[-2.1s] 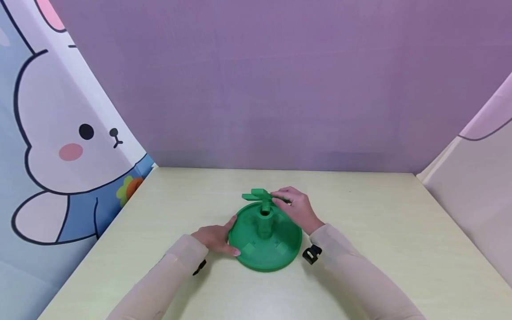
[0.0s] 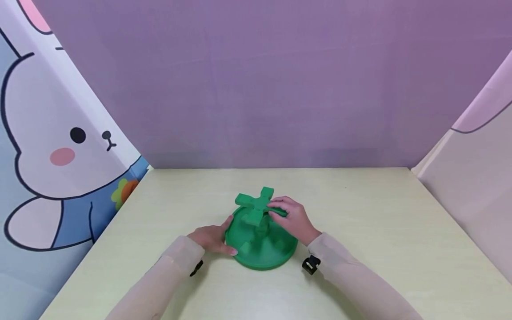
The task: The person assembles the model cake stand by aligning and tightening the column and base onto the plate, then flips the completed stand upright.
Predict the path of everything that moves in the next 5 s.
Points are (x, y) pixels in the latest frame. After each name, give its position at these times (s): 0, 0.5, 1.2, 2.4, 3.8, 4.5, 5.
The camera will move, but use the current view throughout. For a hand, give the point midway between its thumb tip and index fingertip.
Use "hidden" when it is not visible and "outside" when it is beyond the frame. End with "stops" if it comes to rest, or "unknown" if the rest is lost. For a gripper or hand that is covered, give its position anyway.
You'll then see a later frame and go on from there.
right hand: (267, 211) (265, 214) (271, 199) (259, 210) (263, 210) (265, 197) (264, 204)

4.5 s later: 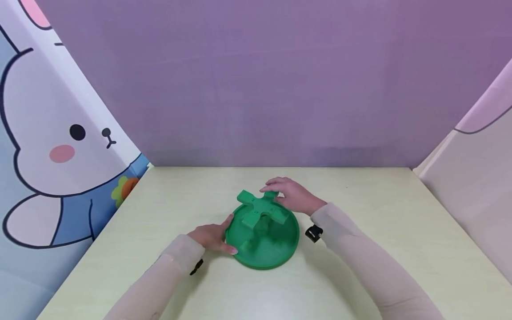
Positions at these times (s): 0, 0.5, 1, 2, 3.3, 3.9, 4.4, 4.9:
right hand: (266, 197) (265, 203) (265, 209) (265, 197) (271, 192) (268, 199) (275, 209) (269, 197)

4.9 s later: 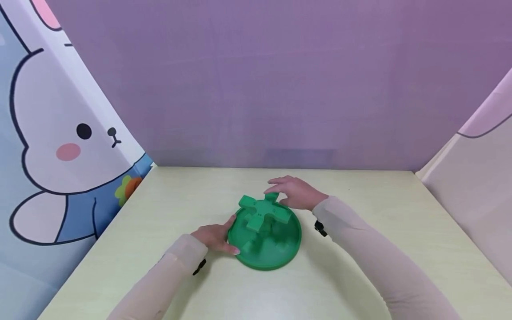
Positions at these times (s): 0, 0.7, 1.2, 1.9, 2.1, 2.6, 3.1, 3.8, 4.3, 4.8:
left hand: (235, 234) (235, 234) (235, 234) (235, 234) (235, 234) (236, 234) (235, 234) (235, 225) (232, 222) (234, 226)
right hand: (271, 199) (267, 204) (273, 212) (270, 202) (271, 205) (274, 210) (273, 210) (289, 196) (295, 218) (293, 225)

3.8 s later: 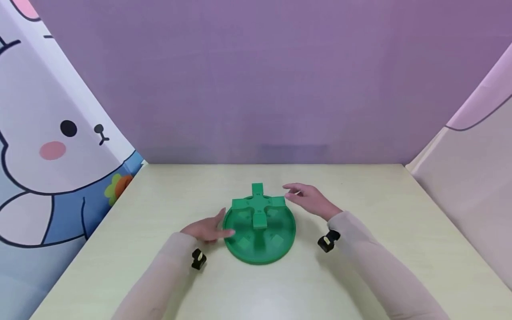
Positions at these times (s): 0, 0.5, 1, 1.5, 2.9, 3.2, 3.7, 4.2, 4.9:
green round plate with column: (259, 231) (259, 231) (259, 231) (258, 232) (264, 224) (265, 217) (267, 211) stops
green cross-shaped base: (258, 203) (258, 203) (258, 202) (258, 202) (261, 179) (261, 172) (261, 168) (265, 179) hidden
right hand: (283, 192) (289, 213) (287, 220) (288, 219) (301, 215) (301, 211) (300, 207) (304, 205) (305, 205)

